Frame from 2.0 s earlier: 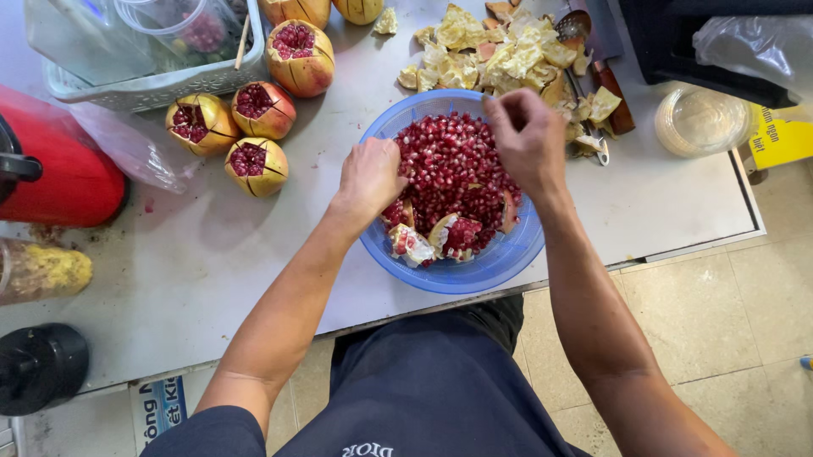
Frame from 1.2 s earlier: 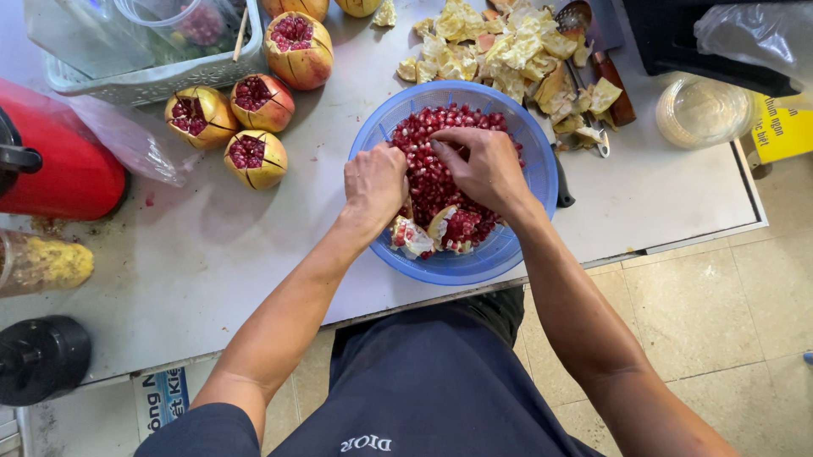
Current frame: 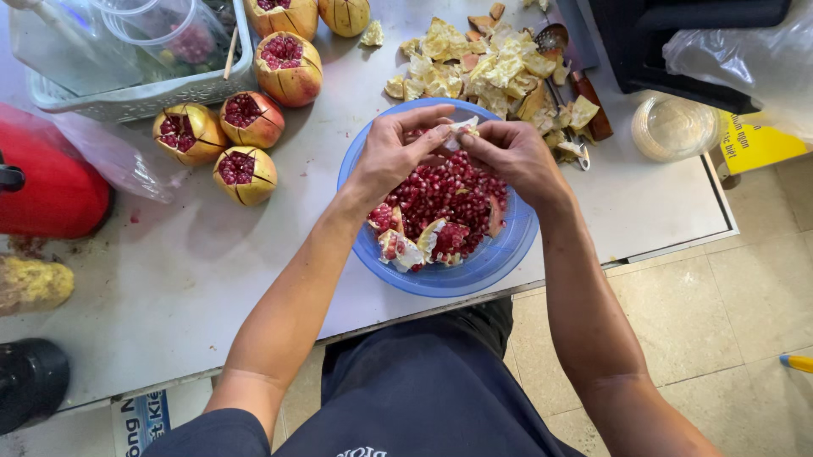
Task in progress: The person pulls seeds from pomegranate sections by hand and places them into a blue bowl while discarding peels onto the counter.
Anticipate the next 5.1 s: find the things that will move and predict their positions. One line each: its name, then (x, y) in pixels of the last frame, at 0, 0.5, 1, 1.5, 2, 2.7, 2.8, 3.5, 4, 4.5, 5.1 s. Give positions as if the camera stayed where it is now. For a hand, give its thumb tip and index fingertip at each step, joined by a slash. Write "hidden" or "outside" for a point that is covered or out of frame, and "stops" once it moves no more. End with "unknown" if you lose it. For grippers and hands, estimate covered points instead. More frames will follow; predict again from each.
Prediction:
pomegranate section with pink rind: (493, 216) (493, 216) (493, 216) (493, 216) (493, 216) (493, 216) (493, 216) (503, 203) (499, 194) (500, 188) (446, 139)
small white membrane scrap: (460, 132) (450, 142) (534, 80) (472, 128) (468, 129) hidden hidden hidden hidden hidden hidden
left hand: (442, 132)/(450, 111) (442, 135)/(450, 131) (435, 143)/(440, 135) (443, 158)/(444, 148) (430, 161)/(425, 155) (519, 62)/(532, 49) (553, 48)/(563, 18) (474, 124)/(483, 113) (470, 132)/(479, 123) (474, 151)/(478, 134) (444, 116)/(447, 129)
right hand: (467, 135)/(460, 144) (459, 150)/(452, 155) (519, 102)/(497, 109) (451, 152)/(449, 148) (473, 135)/(475, 126) (560, 86)/(579, 52) (566, 93)/(574, 74) (505, 217)/(504, 189) (502, 205)/(503, 186) (492, 211)/(490, 164) (466, 143)/(466, 131)

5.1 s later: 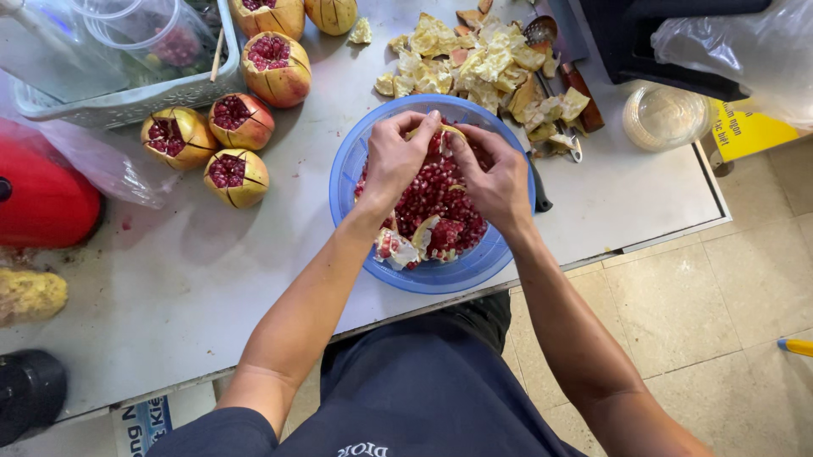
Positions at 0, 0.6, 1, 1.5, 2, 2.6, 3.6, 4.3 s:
pomegranate section with pink rind: (436, 136) (439, 139) (438, 131) (436, 132) (434, 131) (436, 153) (428, 140) (431, 150)
left hand: (433, 113)/(437, 126) (433, 109)/(430, 140) (442, 113)/(427, 136) (437, 117)/(426, 137) (430, 115)/(420, 134) (425, 111)/(435, 138) (423, 114)/(411, 133) (428, 126)/(413, 142)
right hand: (456, 140)/(455, 128) (462, 121)/(447, 145) (463, 120)/(454, 116) (458, 132)/(450, 111) (456, 144)/(446, 115) (455, 123)/(450, 128) (439, 153)/(437, 132) (443, 170)/(433, 137)

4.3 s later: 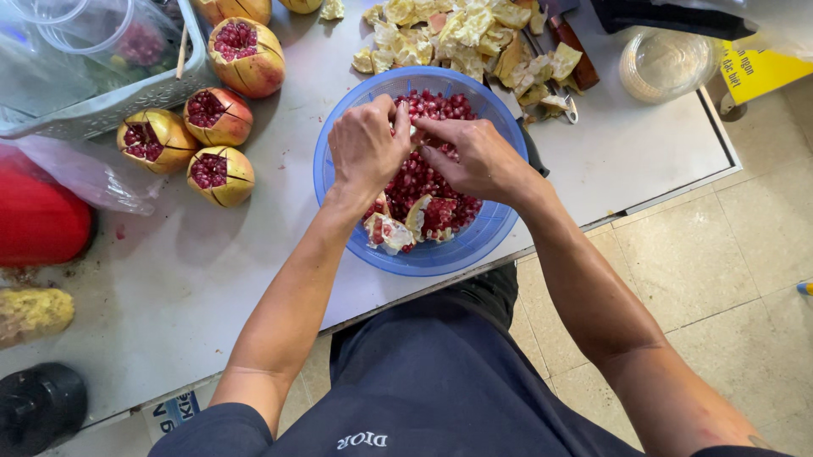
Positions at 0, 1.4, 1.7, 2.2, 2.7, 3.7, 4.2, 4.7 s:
pomegranate section with pink rind: (408, 131) (409, 114) (400, 105) (398, 114) (408, 121) (400, 113) (395, 112) (396, 107)
pale yellow membrane piece: hidden (444, 101) (478, 79) hidden hidden hidden hidden hidden
left hand: (406, 105)/(393, 124) (432, 114)/(429, 113) (400, 90)/(419, 92) (372, 79)/(400, 95) (386, 72)/(397, 107) (413, 89)/(408, 116) (407, 86)/(402, 116) (402, 79)/(392, 107)
right hand: (424, 151)/(411, 116) (455, 100)/(440, 106) (489, 84)/(476, 82) (414, 120)/(417, 101) (411, 112)/(406, 108) (440, 110)/(438, 97) (426, 126)/(425, 104) (439, 122)/(435, 108)

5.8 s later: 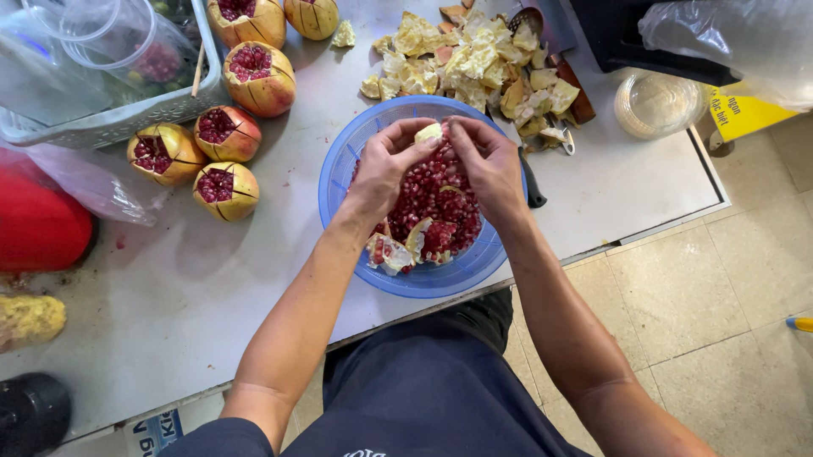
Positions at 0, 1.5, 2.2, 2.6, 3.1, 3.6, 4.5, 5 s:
pomegranate section with pink rind: (429, 133) (422, 139) (419, 149) (412, 136) stops
left hand: (431, 137)/(436, 123) (418, 148)/(419, 131) (410, 150)/(418, 136) (401, 144)/(396, 128) (411, 144)/(401, 125) (399, 140)/(397, 123) (411, 147)/(408, 125) (411, 143)/(409, 122)
right hand: (455, 128)/(444, 122) (433, 135)/(432, 118) (430, 138)/(424, 132) (442, 132)/(431, 127) (439, 134)/(432, 128) (444, 127)/(435, 123) (440, 136)/(434, 120) (438, 139)/(433, 121)

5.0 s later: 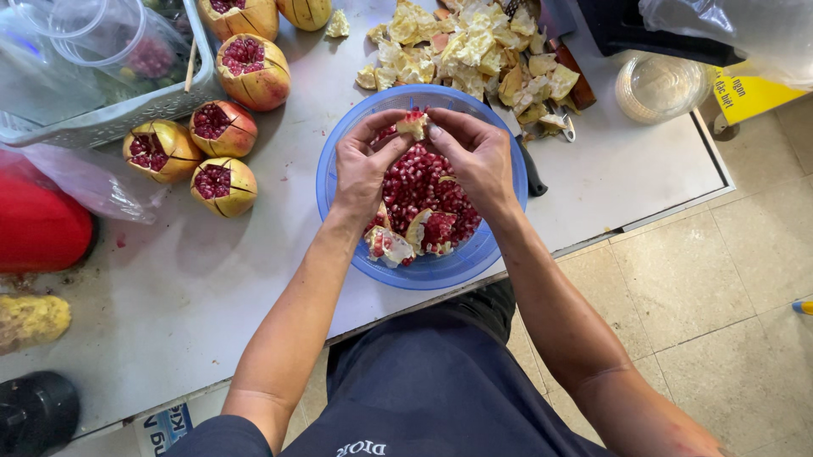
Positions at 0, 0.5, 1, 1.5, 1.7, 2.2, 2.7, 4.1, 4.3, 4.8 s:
pomegranate section with pink rind: (413, 124) (410, 122) (424, 129) (419, 135) (419, 136) (423, 141) (417, 142) (420, 130) (417, 132) (414, 135)
left hand: (407, 136)/(404, 114) (404, 134)/(403, 112) (406, 134)/(415, 128) (406, 135)/(413, 123) (409, 139)/(416, 126) (409, 141)/(417, 130) (407, 143)/(416, 134) (413, 136)/(415, 120) stops
right hand: (434, 130)/(429, 113) (440, 128)/(428, 113) (431, 130)/(428, 114) (445, 121)/(428, 127) (432, 126)/(425, 132) (435, 121)/(426, 137) (426, 134)/(422, 136) (425, 128)/(421, 123) stops

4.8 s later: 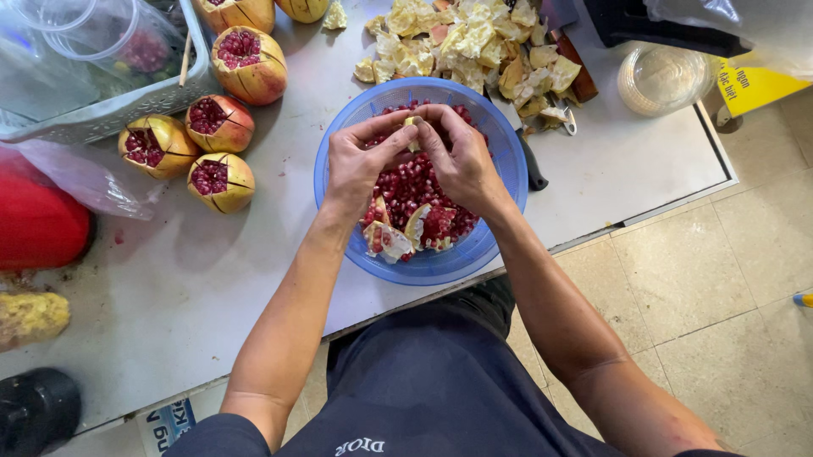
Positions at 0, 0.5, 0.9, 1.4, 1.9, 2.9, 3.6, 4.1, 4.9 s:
pomegranate section with pink rind: (413, 128) (411, 130) (405, 120) (412, 122) (411, 120) (410, 120) (415, 123) (409, 80) hidden
left hand: (410, 130)/(412, 112) (403, 127)/(405, 109) (404, 126)/(397, 107) (403, 131)/(397, 113) (406, 133)/(399, 113) (398, 129)/(398, 110) (399, 131)/(401, 110) (400, 84)/(398, 66) (375, 106)/(379, 97)
right hand: (419, 125)/(415, 117) (429, 119)/(414, 113) (422, 129)/(415, 105) (436, 116)/(425, 108) (428, 121)/(423, 104) (426, 122)/(416, 124) (430, 117)/(420, 125) (454, 125)/(448, 113) (400, 214)/(386, 200)

